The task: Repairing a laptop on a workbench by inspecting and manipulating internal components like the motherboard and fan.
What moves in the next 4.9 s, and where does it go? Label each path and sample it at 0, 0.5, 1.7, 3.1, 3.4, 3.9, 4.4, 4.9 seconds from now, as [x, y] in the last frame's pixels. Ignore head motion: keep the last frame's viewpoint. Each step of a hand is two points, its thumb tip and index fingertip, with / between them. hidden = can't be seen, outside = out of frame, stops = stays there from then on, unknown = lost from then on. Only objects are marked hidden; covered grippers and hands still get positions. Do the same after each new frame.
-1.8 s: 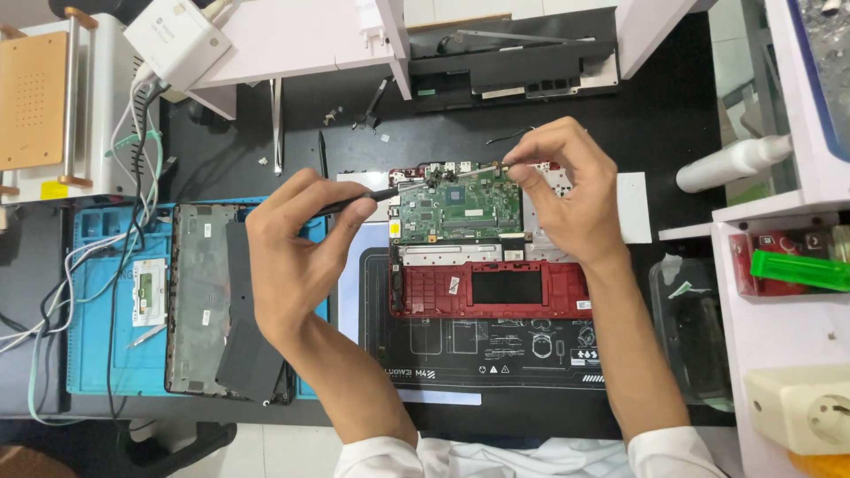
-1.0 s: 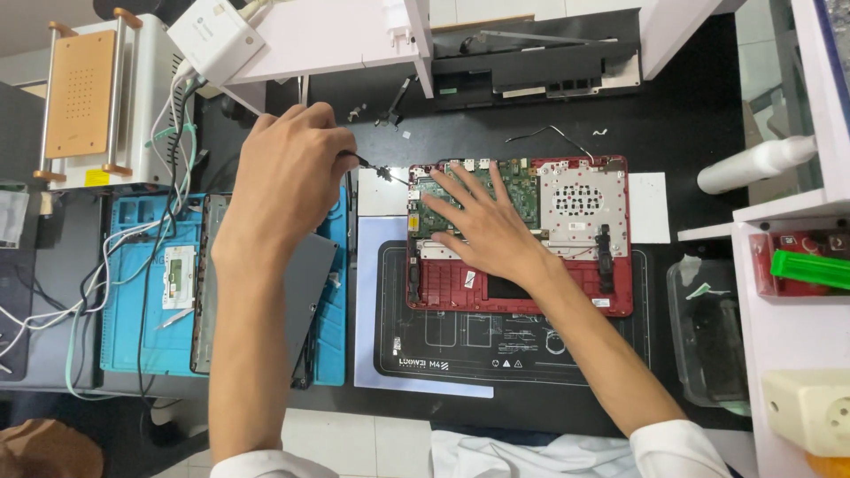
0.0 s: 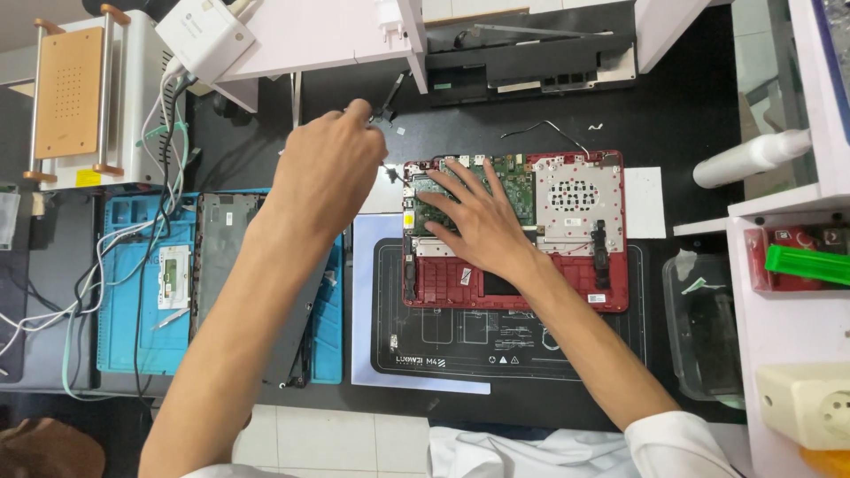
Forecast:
black precision screwdriver with screws clinging to its shaft: [382, 165] [394, 171] [371, 159] [483, 135] [489, 135] [487, 140] [483, 141] [479, 142]
left hand: [375, 154]/[356, 152] [379, 161]/[363, 144] [368, 146]/[342, 148] [469, 123]/[454, 138] [485, 118]/[465, 138] [478, 119]/[464, 154] [472, 119]/[460, 154] [468, 119]/[456, 147]
right hand: [428, 230]/[423, 199] [429, 229]/[425, 199] [429, 227]/[422, 197] [586, 122]/[573, 105] [576, 129]/[559, 108] [577, 140]/[564, 110] [567, 148]/[573, 126] [561, 154]/[565, 133]

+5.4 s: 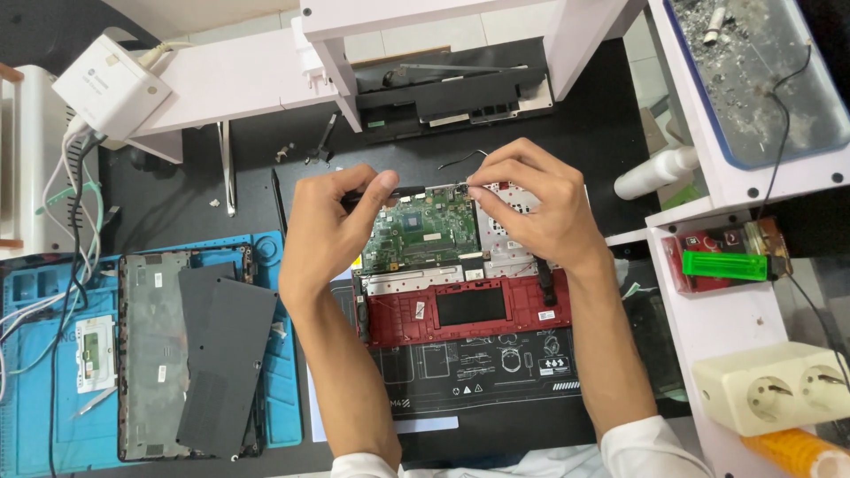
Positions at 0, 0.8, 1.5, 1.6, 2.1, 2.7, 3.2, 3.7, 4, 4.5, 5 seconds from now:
black precision screwdriver with screws clinging to its shaft: [404, 191] [378, 187] [373, 179] [382, 178] [392, 184] [398, 187] [385, 198] [313, 222] [294, 221] [301, 220] [318, 221]
left hand: [392, 174]/[385, 197] [360, 184]/[349, 184] [374, 181]/[354, 178] [377, 175]/[360, 175] [373, 188]/[371, 180] [388, 192]/[382, 181] [373, 204]/[370, 189] [308, 222]/[303, 213] [289, 217]/[285, 214] [294, 218]/[293, 214] [310, 215]/[291, 224]
right hand: [474, 192]/[475, 180] [500, 163]/[503, 158] [486, 167]/[489, 160] [484, 168]/[487, 160] [497, 163]/[502, 156] [490, 171]/[495, 162] [469, 185]/[471, 178] [407, 231]/[404, 203] [378, 260]/[367, 230] stops

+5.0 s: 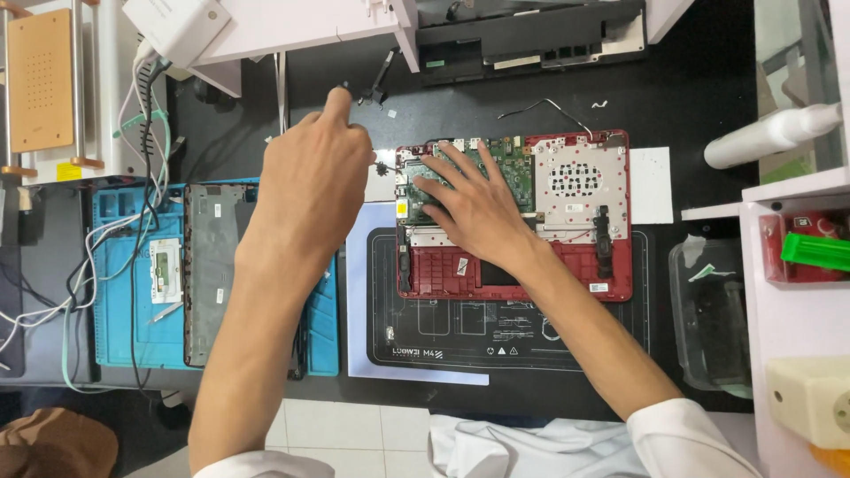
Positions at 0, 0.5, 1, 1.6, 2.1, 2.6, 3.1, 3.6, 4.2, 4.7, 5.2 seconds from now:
black precision screwdriver with screws clinging to its shaft: [372, 163] [374, 158] [374, 161] [367, 156] [382, 155] [379, 157] [372, 152] [353, 150] [401, 123] [463, 111] [469, 123]
left hand: [364, 157]/[344, 164] [366, 155]/[352, 149] [372, 166]/[344, 153] [370, 153]/[345, 145] [358, 149]/[369, 139] [359, 147]/[367, 133] [342, 152]/[358, 132] [351, 142]/[327, 137] [380, 122]/[368, 111] [440, 105]/[432, 105] [458, 121]/[447, 110]
right hand: [428, 211]/[418, 183] [428, 212]/[418, 185] [428, 210]/[420, 184] [427, 212]/[418, 183] [427, 212]/[418, 185] [426, 212]/[417, 184] [427, 213]/[417, 184] [439, 213]/[434, 192] [512, 155]/[513, 128] [587, 102]/[572, 69] [561, 133]/[529, 96]

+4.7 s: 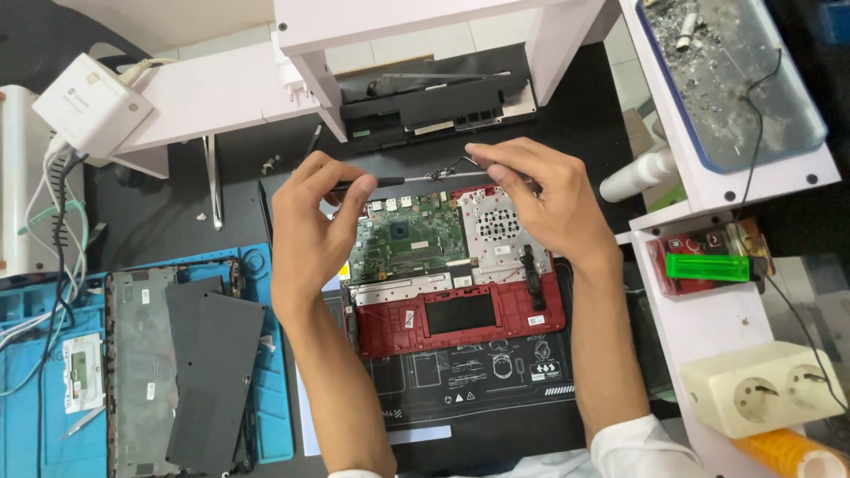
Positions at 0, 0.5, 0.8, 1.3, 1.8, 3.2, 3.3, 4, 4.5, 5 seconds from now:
left hand: [372, 178]/[365, 178] [389, 190]/[378, 182] [389, 190]/[380, 181] [382, 187]/[373, 184] [374, 184]/[369, 188] [373, 177]/[369, 203] [373, 178]/[369, 204] [379, 177]/[371, 209] [386, 180]/[372, 209] [387, 184]/[372, 204]
right hand: [491, 167]/[475, 142] [476, 192]/[445, 165] [481, 194]/[444, 166] [475, 199]/[474, 170] [469, 199]/[463, 173] [465, 204]/[472, 181] [465, 204]/[470, 181] [462, 204]/[468, 178] [466, 197]/[469, 180] [467, 199]/[475, 181]

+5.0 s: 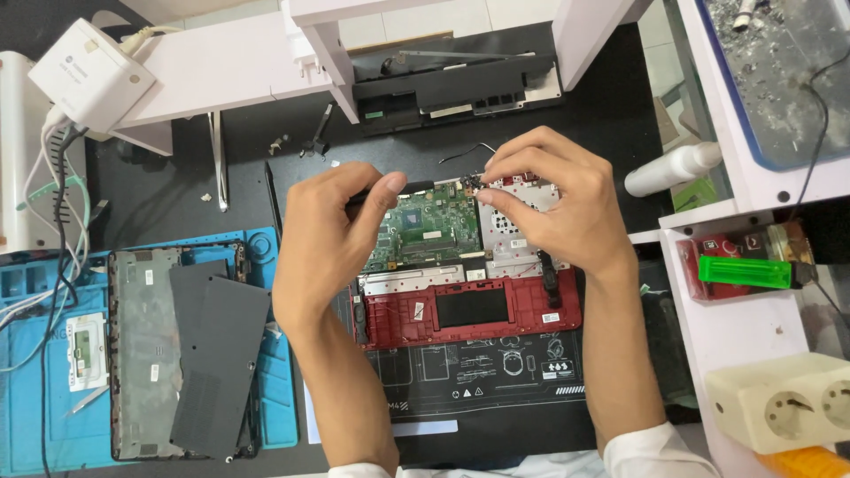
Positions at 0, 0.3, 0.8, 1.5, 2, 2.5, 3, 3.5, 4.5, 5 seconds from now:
black precision screwdriver with screws clinging to its shaft: [417, 186] [416, 188] [419, 190] [388, 181] [382, 177] [391, 187] [407, 193] stops
left hand: [400, 177]/[383, 197] [402, 177]/[385, 198] [407, 178]/[388, 199] [365, 183]/[348, 176] [358, 178]/[345, 173] [362, 178]/[354, 184] [389, 182]/[378, 188] [380, 177]/[376, 196] [381, 175]/[374, 210] [385, 175]/[375, 209]
right hand: [483, 195]/[492, 176] [484, 196]/[488, 179] [488, 193]/[490, 179] [515, 160]/[520, 156] [511, 160]/[520, 151] [508, 161]/[516, 153] [479, 179]/[481, 173] [483, 198]/[484, 173] [480, 201]/[486, 187] [481, 196]/[487, 183]

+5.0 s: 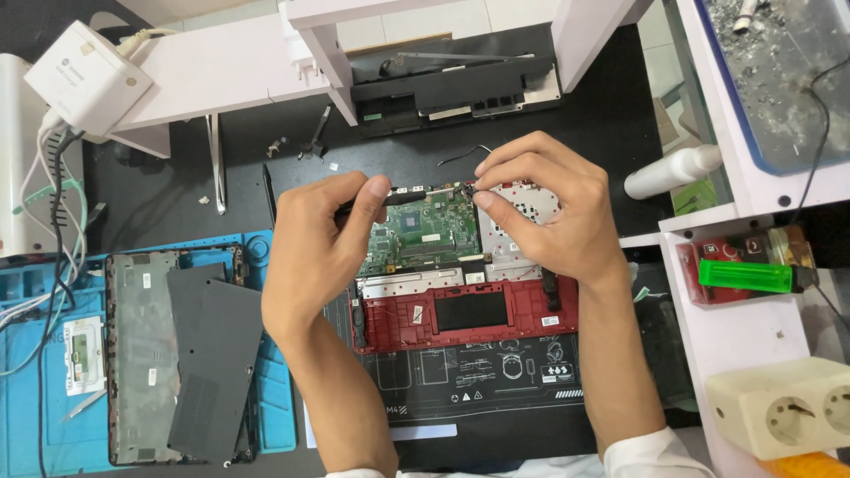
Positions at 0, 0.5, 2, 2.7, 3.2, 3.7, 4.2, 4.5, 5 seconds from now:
black precision screwdriver with screws clinging to its shaft: [404, 197] [404, 196] [408, 194] [371, 191] [368, 188] [340, 211] [273, 247] [269, 242] [274, 238]
left hand: [383, 177]/[374, 211] [383, 176]/[374, 210] [390, 180]/[375, 206] [339, 192]/[326, 191] [342, 186]/[329, 188] [322, 217]/[302, 208] [264, 248]/[247, 246] [263, 243]/[246, 238] [268, 243]/[257, 230]
right hand: [481, 198]/[486, 186] [481, 198]/[487, 185] [481, 197]/[482, 185] [503, 166]/[508, 160] [497, 164]/[503, 158] [453, 187]/[454, 169] [417, 246]/[409, 198] stops

